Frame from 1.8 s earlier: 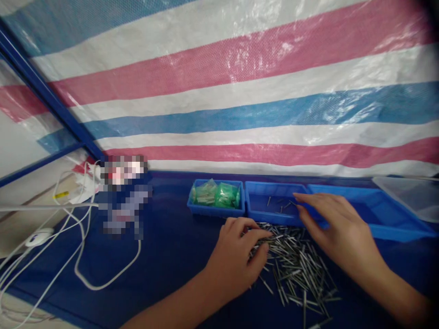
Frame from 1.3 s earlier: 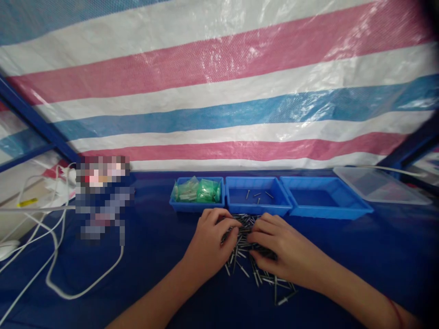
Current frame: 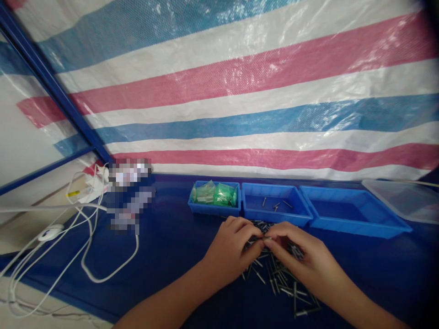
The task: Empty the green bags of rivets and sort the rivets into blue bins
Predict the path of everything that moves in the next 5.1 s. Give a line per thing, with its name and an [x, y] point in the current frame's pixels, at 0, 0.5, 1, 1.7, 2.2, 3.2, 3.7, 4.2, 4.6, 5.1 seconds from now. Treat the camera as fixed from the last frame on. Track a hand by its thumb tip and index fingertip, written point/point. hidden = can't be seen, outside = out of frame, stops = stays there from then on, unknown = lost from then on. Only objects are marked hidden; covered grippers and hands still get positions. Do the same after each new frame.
silver rivet: [265, 239] [263, 218] hidden hidden hidden hidden hidden hidden hidden hidden
silver rivet: hidden hidden hidden hidden [265, 233] [266, 213] hidden hidden hidden hidden
left hand: [263, 244]/[263, 241] [258, 233]/[256, 227] [268, 259]/[265, 254] [262, 250]/[259, 247] [263, 237]/[264, 234] [259, 231]/[260, 228] [260, 253]/[260, 247] [268, 256]/[263, 246] [263, 242]/[265, 241] [264, 241]/[265, 240]
right hand: [269, 242]/[267, 242] [274, 224]/[266, 222] [272, 234]/[265, 225] [267, 245]/[262, 248] [271, 236]/[266, 239] [274, 223]/[269, 221] [271, 232]/[264, 218] [270, 248]/[262, 243] [272, 245]/[265, 240] [271, 245]/[267, 251]

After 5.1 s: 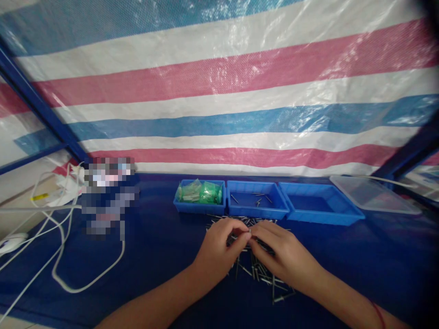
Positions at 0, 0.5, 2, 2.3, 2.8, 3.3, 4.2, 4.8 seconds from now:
silver rivet: hidden hidden hidden [251, 233] [248, 229] [255, 210] hidden hidden
left hand: [248, 237]/[249, 235] [246, 233]/[248, 232] [248, 249]/[246, 247] [246, 237]/[246, 238] [247, 235]/[247, 232] [243, 231]/[244, 223] [240, 244]/[238, 245] [244, 232]/[244, 233]
right hand: [253, 240]/[250, 246] [252, 236]/[247, 238] [257, 229]/[253, 229] [256, 238]/[254, 235] [255, 233]/[251, 234] [263, 219]/[256, 217] [259, 226]/[255, 227] [253, 230]/[254, 234]

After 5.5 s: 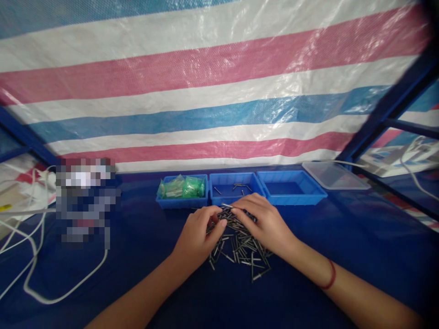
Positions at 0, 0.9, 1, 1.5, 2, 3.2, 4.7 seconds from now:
silver rivet: hidden hidden hidden [226, 225] [226, 221] [234, 193] hidden
left hand: [223, 223]/[222, 214] [227, 236]/[228, 237] [226, 234]/[227, 235] [223, 226]/[225, 228] [223, 223]/[227, 223] [225, 227]/[225, 215] [226, 239]/[226, 237]
right hand: [235, 211]/[231, 212] [234, 217]/[232, 217] [234, 219]/[231, 221] [229, 227]/[227, 233] [232, 223]/[226, 226] [238, 199]/[236, 198] [235, 228]/[239, 235]

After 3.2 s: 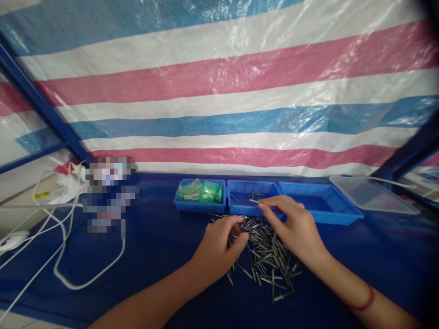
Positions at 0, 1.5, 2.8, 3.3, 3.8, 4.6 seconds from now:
silver rivet: hidden hidden [248, 228] [254, 218] hidden hidden
left hand: [245, 236]/[245, 223] [245, 249]/[245, 246] [247, 232]/[249, 228] [242, 227]/[243, 211] [253, 244]/[254, 244] [249, 234]/[249, 234]
right hand: [261, 207]/[258, 206] [255, 238]/[259, 246] [250, 235]/[250, 241] [260, 222]/[261, 233] [261, 214]/[257, 209] [250, 236]/[251, 239]

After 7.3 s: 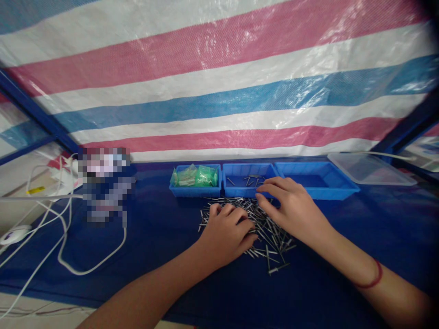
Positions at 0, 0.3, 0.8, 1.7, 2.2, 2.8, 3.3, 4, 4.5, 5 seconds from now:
silver rivet: hidden hidden [245, 218] [248, 214] [245, 208] [243, 207] [260, 181] hidden hidden hidden
left hand: [258, 236]/[253, 231] [251, 234]/[253, 231] [246, 221]/[247, 221] [250, 223]/[246, 213] [241, 210]/[242, 210] [239, 209]/[243, 212] [232, 214]/[242, 214] [242, 226]/[241, 224] [244, 219]/[241, 220] [243, 217]/[244, 216]
right hand: [259, 196]/[256, 193] [260, 196]/[258, 194] [260, 196]/[257, 198] [256, 209]/[257, 217] [244, 210]/[246, 222] [246, 214]/[250, 216] [262, 186]/[261, 182] [245, 226]/[244, 226] [246, 217]/[242, 219] [247, 211]/[247, 207]

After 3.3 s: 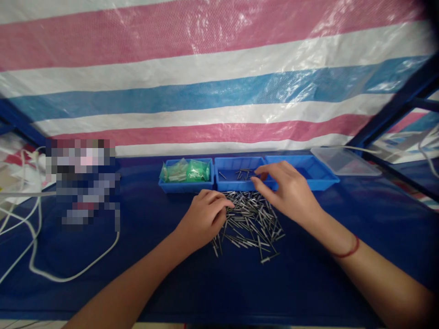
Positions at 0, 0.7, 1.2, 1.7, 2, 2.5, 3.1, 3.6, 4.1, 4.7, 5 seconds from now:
silver rivet: hidden hidden [237, 209] [238, 204] [234, 207] [242, 176] hidden hidden hidden hidden hidden
left hand: [225, 209]/[235, 209] [235, 220]/[234, 218] [237, 214]/[234, 215] [237, 211]/[238, 211] [237, 212]/[237, 212] [227, 202]/[229, 203] [226, 208]/[231, 207] [227, 211]/[231, 212] [226, 211]/[231, 213] [225, 210]/[230, 212] [228, 208]/[230, 213]
right hand: [255, 180]/[254, 177] [238, 220]/[236, 221] [240, 211]/[236, 214] [241, 206]/[241, 201] [242, 210]/[237, 206] [248, 184]/[246, 182] [235, 224]/[235, 223] [237, 223]/[232, 223] [236, 223]/[229, 224] [234, 221]/[227, 222] [236, 222]/[221, 220]

